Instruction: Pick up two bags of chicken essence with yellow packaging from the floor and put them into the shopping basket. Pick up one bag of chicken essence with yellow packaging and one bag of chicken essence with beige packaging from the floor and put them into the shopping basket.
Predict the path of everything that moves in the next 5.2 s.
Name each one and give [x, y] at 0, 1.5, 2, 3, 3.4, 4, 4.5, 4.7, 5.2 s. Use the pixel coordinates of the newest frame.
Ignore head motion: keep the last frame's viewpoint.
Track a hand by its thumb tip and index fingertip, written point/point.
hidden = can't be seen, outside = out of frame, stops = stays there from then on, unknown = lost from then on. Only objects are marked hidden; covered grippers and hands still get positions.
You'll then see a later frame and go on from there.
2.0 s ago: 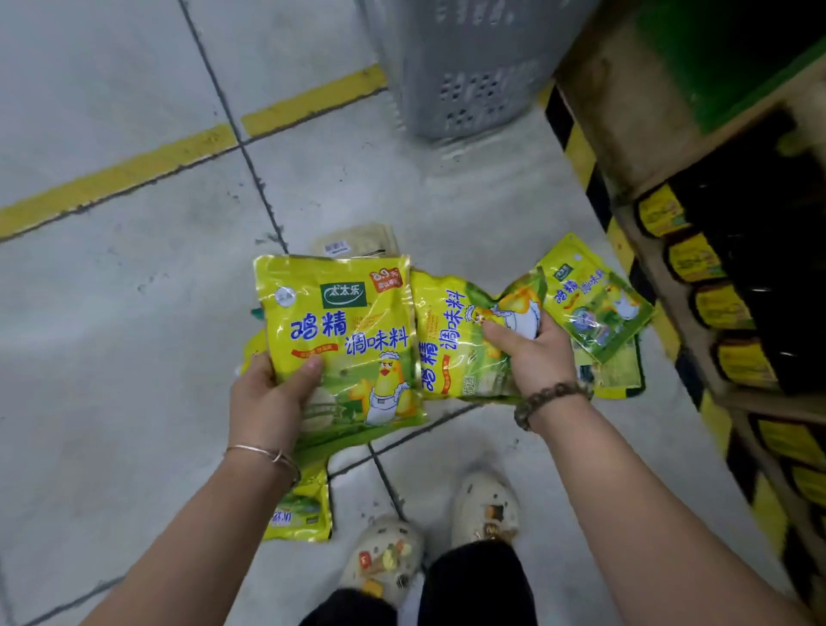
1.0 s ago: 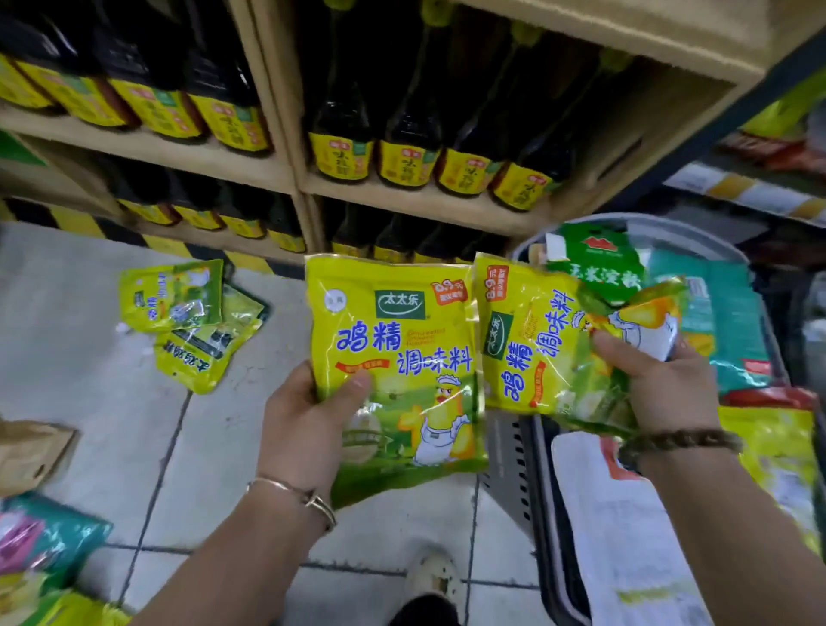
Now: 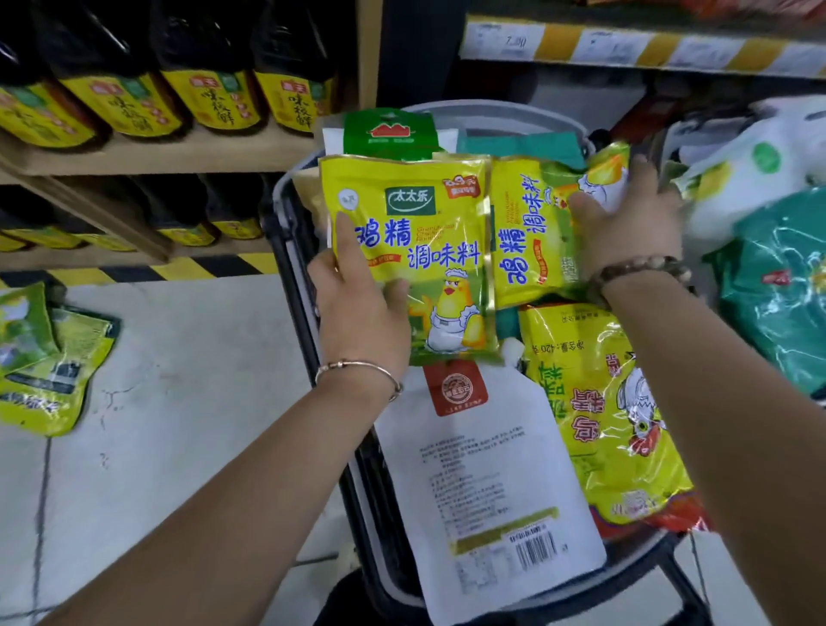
yellow chicken essence bag: [552, 230] [584, 199] stops
yellow-green spouted pouch with blue lettering: [19, 329] [19, 329] [19, 329] [0, 343] [9, 344] outside outside outside hidden
yellow spouted pouch with dark lettering: [54, 372] [54, 372] [54, 372] [63, 376] [89, 378] outside outside outside hidden
left hand: [397, 276]/[337, 208] [296, 303]/[269, 252] outside [32, 380]/outside [52, 379]/[40, 385] outside outside outside unknown
right hand: [580, 190]/[648, 142] [388, 277]/[388, 183] outside [0, 344]/outside outside outside outside outside outside

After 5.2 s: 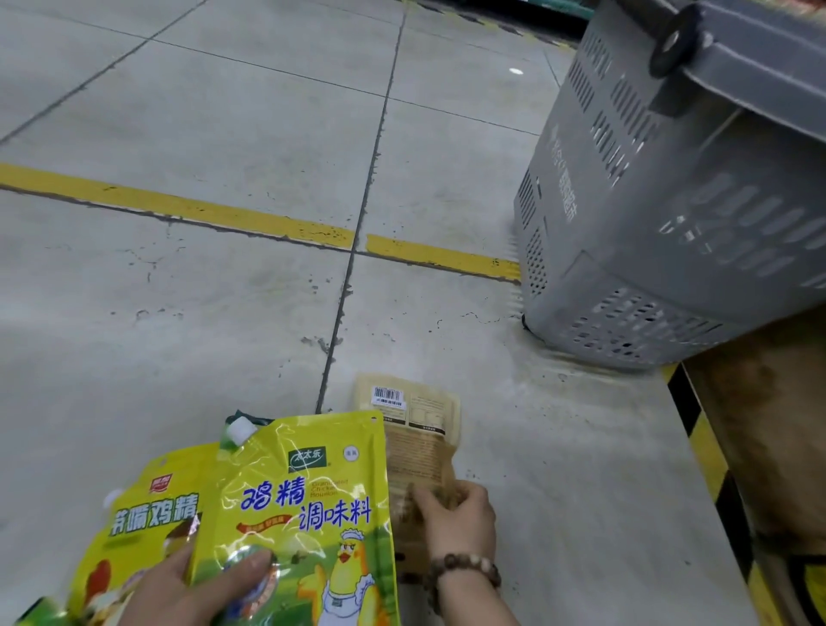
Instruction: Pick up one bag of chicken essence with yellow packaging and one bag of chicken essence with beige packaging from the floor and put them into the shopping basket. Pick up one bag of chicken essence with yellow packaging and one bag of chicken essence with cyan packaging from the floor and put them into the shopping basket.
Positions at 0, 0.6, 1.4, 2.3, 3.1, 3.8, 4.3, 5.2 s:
beige pouch: [413, 465] [418, 487] outside hidden hidden hidden hidden hidden
right hand: [413, 483]/[448, 482] [401, 485]/[426, 483] outside unknown

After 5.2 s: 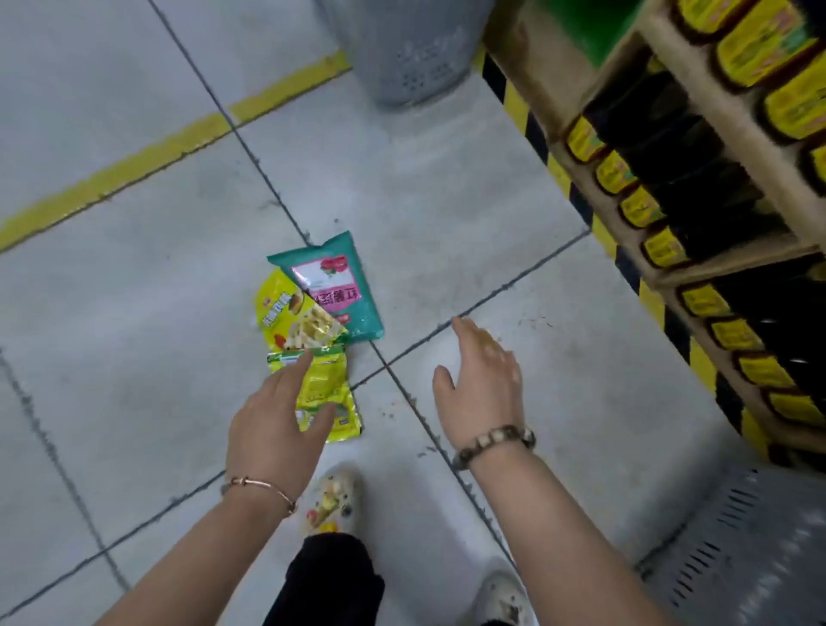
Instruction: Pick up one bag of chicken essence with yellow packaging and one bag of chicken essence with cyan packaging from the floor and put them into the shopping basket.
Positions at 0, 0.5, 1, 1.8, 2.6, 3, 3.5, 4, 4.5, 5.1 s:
yellow bag with green edge and barcode: [320, 394] [320, 394] [315, 395] [262, 375] [228, 337] [218, 337] [270, 291] [571, 399] outside outside
yellow spouted pouch with rooster picture: [297, 314] [297, 314] [286, 314] [298, 306] [276, 331] [274, 334] [342, 317] [646, 480] outside outside
teal bag with pink label: [333, 284] [333, 284] [333, 284] [333, 284] [339, 290] [359, 299] [473, 334] [772, 556] outside outside
left hand: [327, 407]/[309, 352] [293, 400]/[268, 375] [306, 387]/[293, 386] [230, 367]/[237, 368] [257, 331]/[250, 328] [252, 332]/[245, 330] [314, 305]/[310, 297] [615, 451]/[612, 439] outside outside
right hand: [441, 361]/[452, 307] [340, 334]/[347, 311] [299, 318]/[319, 305] [319, 303]/[318, 284] [320, 286]/[364, 281] [343, 287]/[351, 292] [472, 326]/[477, 327] [792, 553]/[801, 561] outside outside

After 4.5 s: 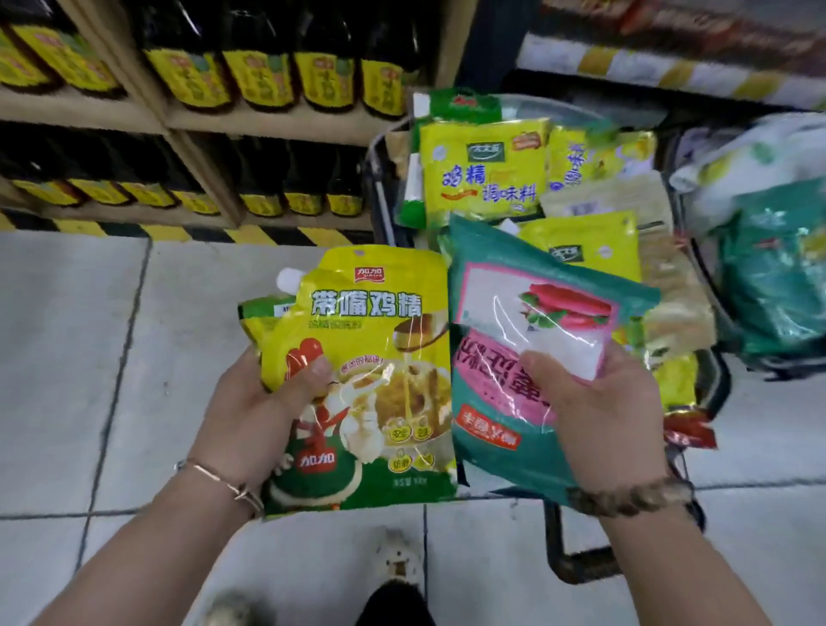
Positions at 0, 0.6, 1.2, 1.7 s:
yellow bag with green edge and barcode: [267, 329] [494, 350] [508, 330] [510, 325]
yellow spouted pouch with rooster picture: [370, 377] [567, 260] [603, 237] [606, 219]
teal bag with pink label: [536, 355] [686, 341] [660, 340] [673, 326]
left hand: [330, 359]/[332, 346] [546, 221]/[483, 182] [609, 216]/[592, 174] [613, 262]/[596, 202]
right hand: [519, 351]/[531, 355] [684, 308]/[707, 318] [685, 275]/[704, 241] [629, 280]/[668, 244]

